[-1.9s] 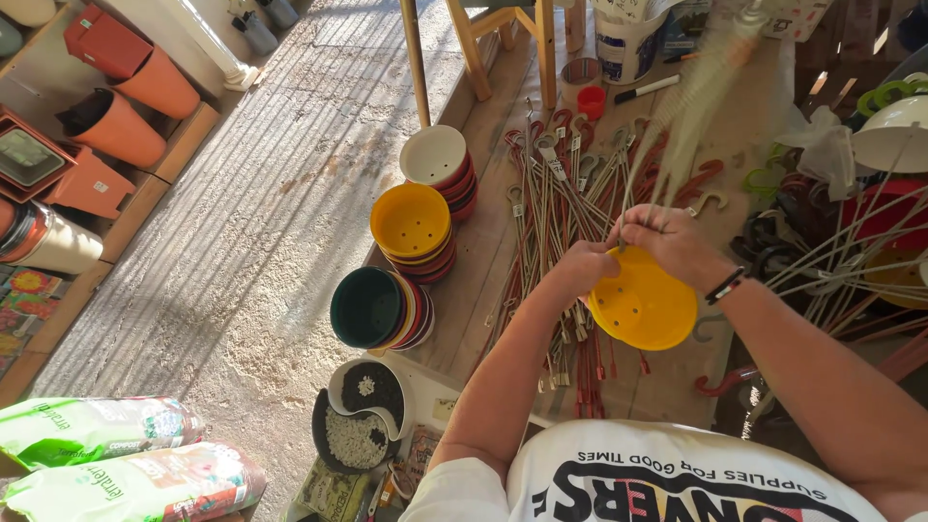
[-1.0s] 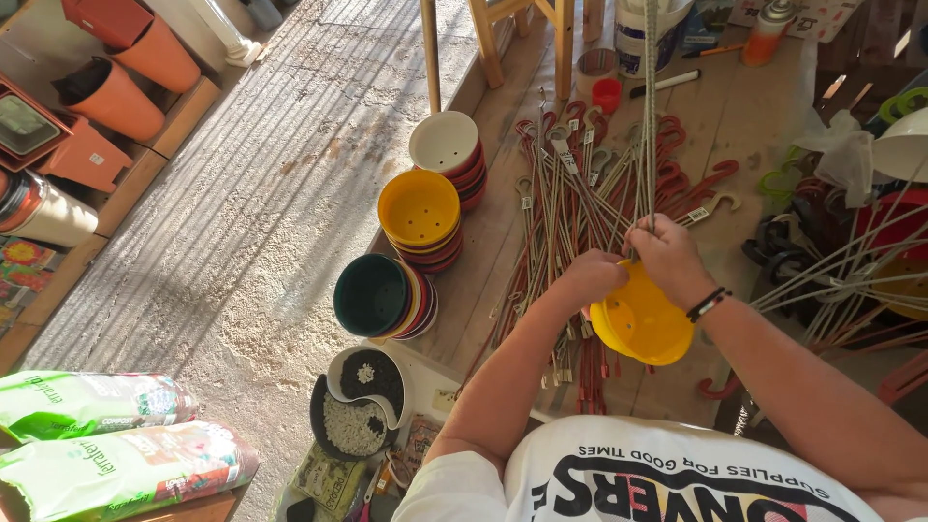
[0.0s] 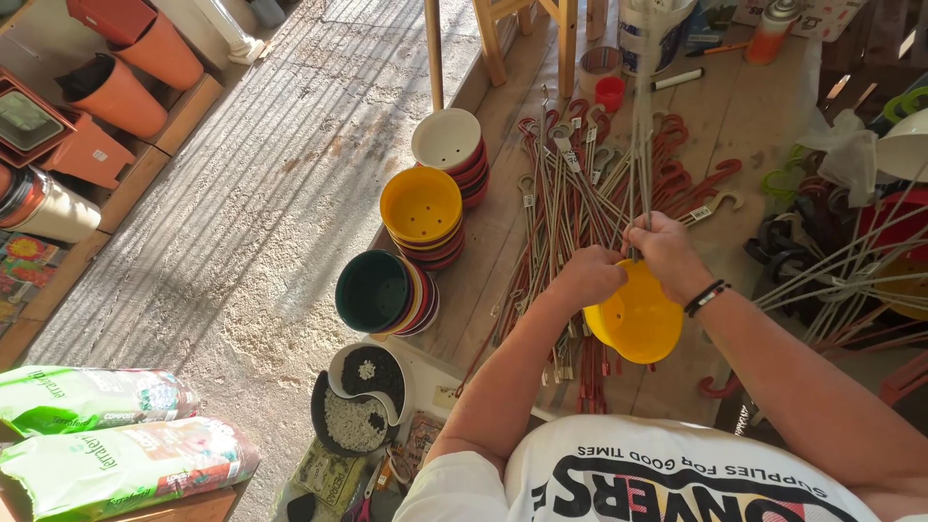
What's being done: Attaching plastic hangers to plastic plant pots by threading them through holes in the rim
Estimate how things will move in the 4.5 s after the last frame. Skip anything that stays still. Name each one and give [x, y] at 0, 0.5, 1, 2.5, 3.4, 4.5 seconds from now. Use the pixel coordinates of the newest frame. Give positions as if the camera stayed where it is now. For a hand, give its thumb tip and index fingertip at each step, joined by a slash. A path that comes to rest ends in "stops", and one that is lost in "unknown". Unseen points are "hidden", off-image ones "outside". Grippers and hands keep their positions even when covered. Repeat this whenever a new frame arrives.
yellow plastic pot: [635, 313] [632, 308] [630, 307] [444, 133] stops
gray plastic pot hanger: [642, 123] [698, 111] [638, 110] [610, 207] [610, 207] hidden
white plastic pot: hidden hidden hidden outside outside [656, 164]
red plastic pot hanger: hidden hidden hidden outside outside [836, 288]
left hand: [618, 274]/[629, 275] [613, 271]/[625, 267] [617, 267]/[627, 264] [404, 134]/[370, 114] [735, 320]/[734, 293] [638, 183]/[608, 123]
right hand: [627, 234]/[621, 239] [633, 232]/[629, 234] [623, 223]/[619, 229] [778, 338]/[764, 333] outside outside/[915, 302]

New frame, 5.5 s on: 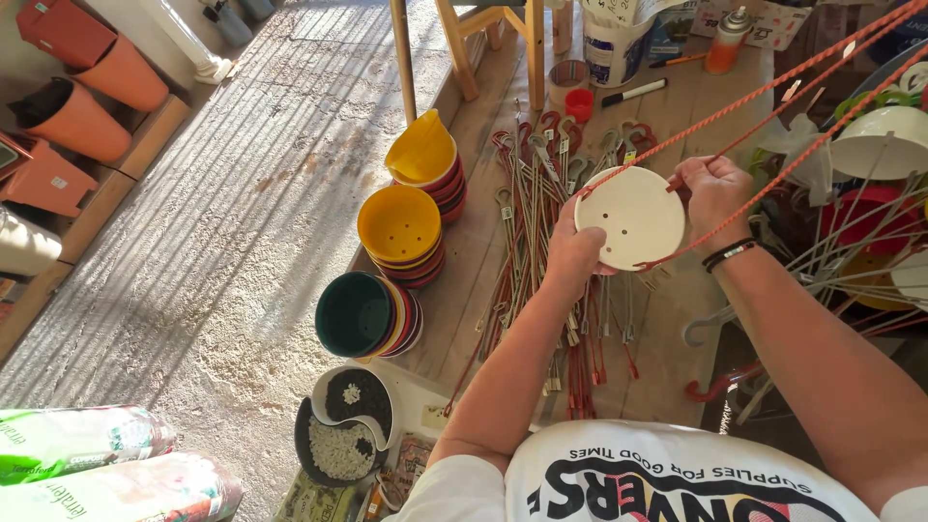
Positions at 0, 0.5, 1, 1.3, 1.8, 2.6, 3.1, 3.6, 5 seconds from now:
white plastic pot: [629, 219] [636, 237] [642, 225] [621, 228] [627, 244] [635, 274] [597, 270] [405, 208] [401, 212]
red plastic pot hanger: [790, 116] [710, 95] [669, 81] [677, 74] [668, 79] [675, 90] [718, 108] [624, 168] hidden
gray plastic pot hanger: [805, 276] [805, 276] [805, 276] [805, 276] [805, 276] [805, 276] [805, 276] [805, 276] [826, 274]
left hand: [597, 236]/[587, 195] [607, 224]/[604, 222] [582, 196]/[594, 198] [596, 236]/[576, 199] [591, 242]/[592, 214] [611, 242]/[620, 230] [570, 245]/[563, 232] [378, 199]/[347, 189] [625, 310]/[637, 287]
right hand: [690, 162]/[686, 168] [679, 174]/[681, 180] [656, 176]/[655, 173] [660, 173]/[658, 172] [655, 190]/[654, 187] [613, 194]/[612, 195] [644, 189]/[644, 196] [608, 295]/[607, 306] [890, 282]/[878, 272]

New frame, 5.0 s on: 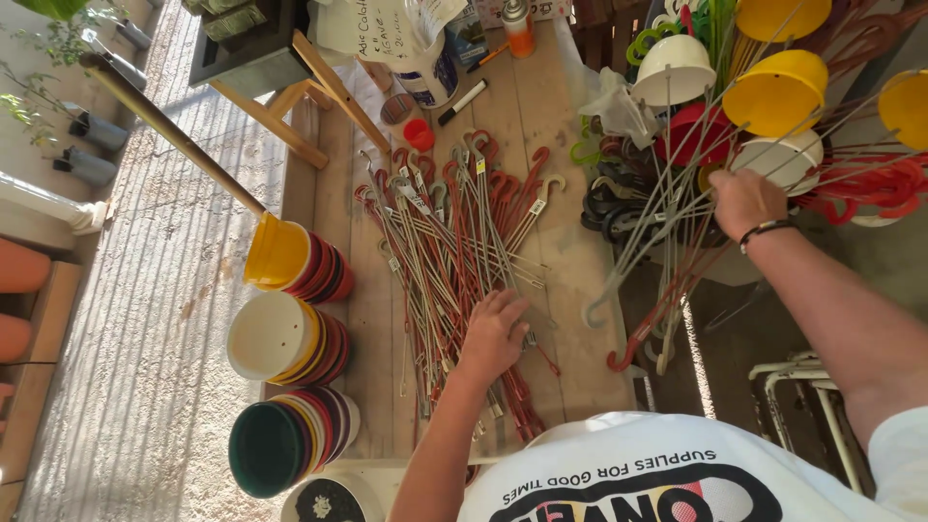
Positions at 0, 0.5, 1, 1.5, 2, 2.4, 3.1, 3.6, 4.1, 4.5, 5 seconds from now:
yellow plastic pot: [776, 93] [730, 122] [520, 234] [483, 237] [490, 240] [498, 245] [505, 284] [478, 252] [498, 283] [505, 289] [503, 312]
gray plastic pot hanger: [682, 207] [760, 56] [528, 118] [472, 120] [484, 117] [492, 123] [365, 195] [448, 123] [451, 140] [438, 146] [444, 159]
left hand: [522, 323]/[525, 297] [506, 286]/[498, 258] [475, 270]/[480, 210] [438, 240]/[427, 225] [442, 258]/[434, 237] [451, 259]/[448, 236] [435, 245]/[469, 238] [442, 296]/[421, 246] [458, 304]/[465, 252] [464, 297]/[474, 251] [450, 317]/[465, 272]
right hand: [730, 196]/[719, 190] [745, 34]/[764, 35] [560, 83]/[566, 113] [478, 200]/[487, 194] [516, 169]/[507, 184] [506, 178]/[508, 186] [464, 254]/[457, 242] [485, 189]/[487, 196] [457, 254]/[441, 233] [440, 239]/[438, 240] [443, 235]/[449, 241]

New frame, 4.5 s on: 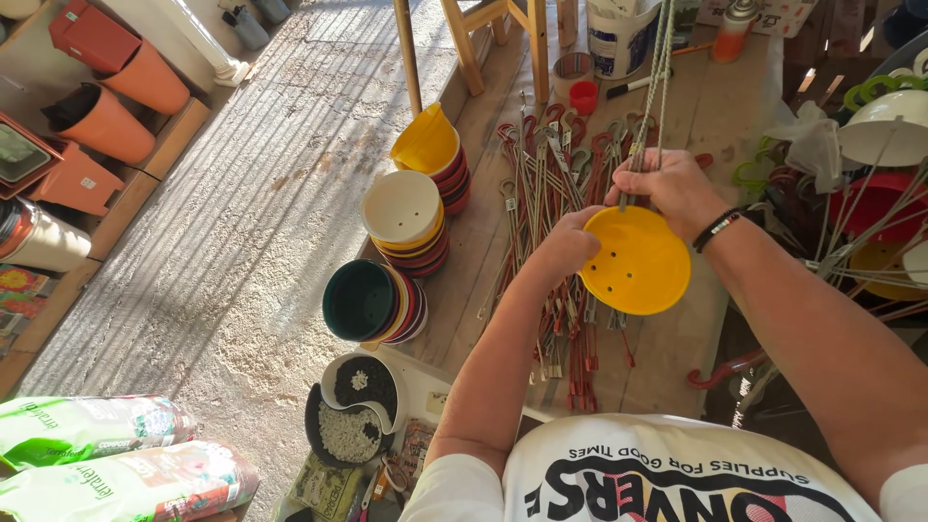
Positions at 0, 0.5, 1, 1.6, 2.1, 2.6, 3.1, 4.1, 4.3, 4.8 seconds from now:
yellow plastic pot: [634, 261] [616, 283] [405, 197] [398, 208] stops
gray plastic pot hanger: [655, 94] [645, 112] [606, 217] hidden hidden hidden hidden hidden hidden hidden
yellow plastic pot: outside outside outside outside outside outside outside [539, 231] [552, 226] [609, 230]
gray plastic pot hanger: hidden hidden hidden hidden [920, 214] outside outside [685, 272] [694, 159] [744, 128]
left hand: [591, 252]/[617, 216] [572, 262]/[599, 231] [373, 192]/[356, 179] [397, 199]/[382, 162] [658, 293]/[693, 272] [675, 310]/[705, 303] [667, 297]/[702, 291] [505, 232]/[503, 191] [516, 238]/[513, 204] [583, 234]/[568, 214]
right hand: [611, 182]/[608, 183] [610, 182]/[613, 190] [602, 280]/[611, 273] [732, 314]/[722, 309] [879, 275]/[888, 267] [835, 226]/[882, 231] [909, 192]/[914, 183] [836, 299]/[765, 299] [699, 215]/[691, 206] [631, 182]/[638, 189]

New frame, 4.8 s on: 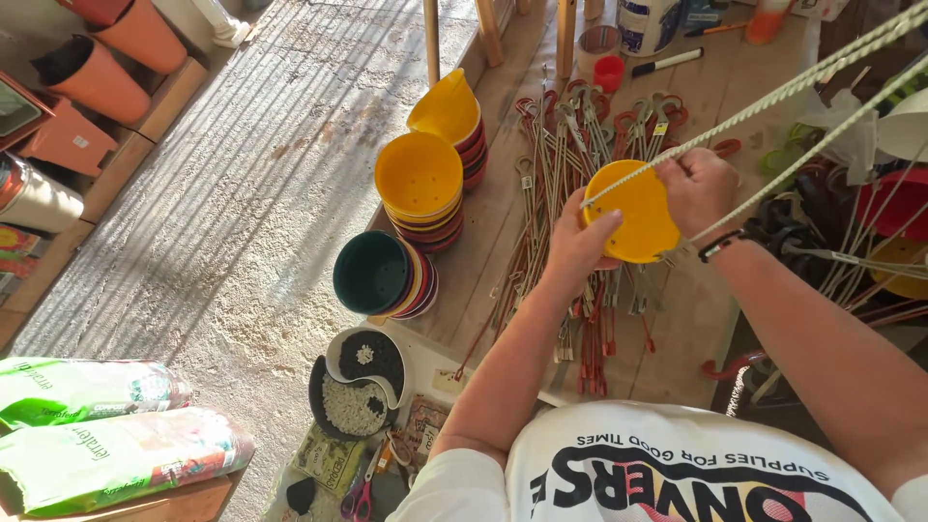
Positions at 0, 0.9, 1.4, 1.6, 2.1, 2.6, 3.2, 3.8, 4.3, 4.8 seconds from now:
yellow plastic pot: [632, 212] [631, 220] [634, 227] [632, 228] [647, 250] [655, 260] [647, 231] [634, 237] [649, 272] [640, 254]
gray plastic pot hanger: [790, 109] [794, 99] [790, 102] [797, 102] [741, 124] [565, 111] [656, 79] [680, 79] [675, 96] [730, 84]
left hand: [615, 212]/[597, 191] [598, 243]/[593, 195] [596, 245]/[598, 196] [595, 248]/[601, 199] [611, 248]/[612, 221] [634, 214]/[627, 228] [639, 226]/[617, 193] [600, 241]/[603, 208] [631, 237]/[632, 231] [601, 236]/[629, 201]
right hand: [661, 162]/[668, 170] [685, 152]/[669, 166] [689, 155]/[671, 176] [687, 160]/[673, 179] [667, 171]/[662, 174] [634, 200]/[625, 193] [656, 179]/[657, 175] [670, 179]/[670, 180] [632, 218]/[629, 183] [639, 190]/[644, 185]

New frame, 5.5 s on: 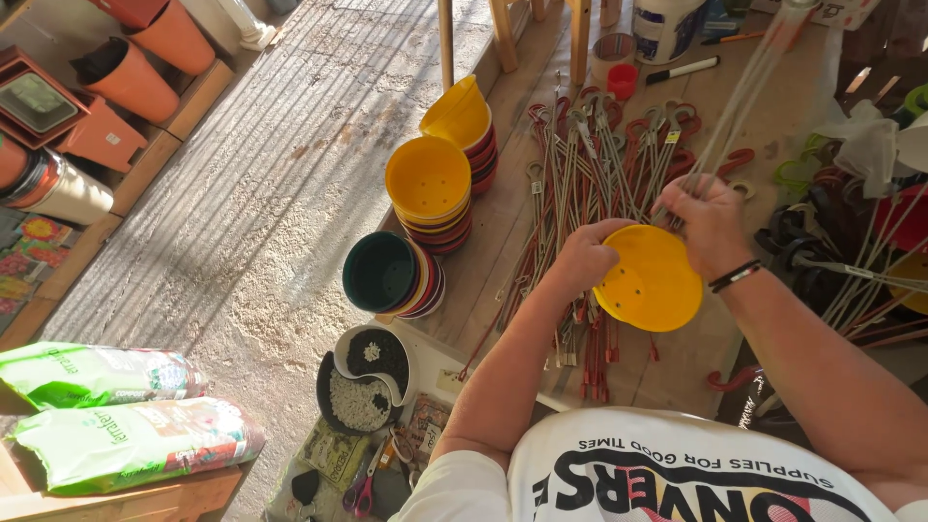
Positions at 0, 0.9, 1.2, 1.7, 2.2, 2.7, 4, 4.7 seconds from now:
yellow plastic pot: [647, 278] [429, 172] [436, 166] stops
yellow plastic pot: hidden hidden outside outside outside outside [662, 240] [663, 276]
gray plastic pot hanger: hidden hidden outside outside outside outside [732, 85] [777, 122]
left hand: [604, 259]/[638, 223] [392, 169]/[373, 164] [408, 180]/[383, 151] [602, 240]/[621, 220] [652, 261]/[679, 249] [684, 253]/[682, 222] [621, 242]/[626, 214] [631, 251]/[635, 238]
right hand: [664, 187]/[668, 189] [637, 300]/[643, 295] [782, 303]/[771, 299] outside outside outside [695, 170]/[685, 181] [662, 221]/[656, 197]

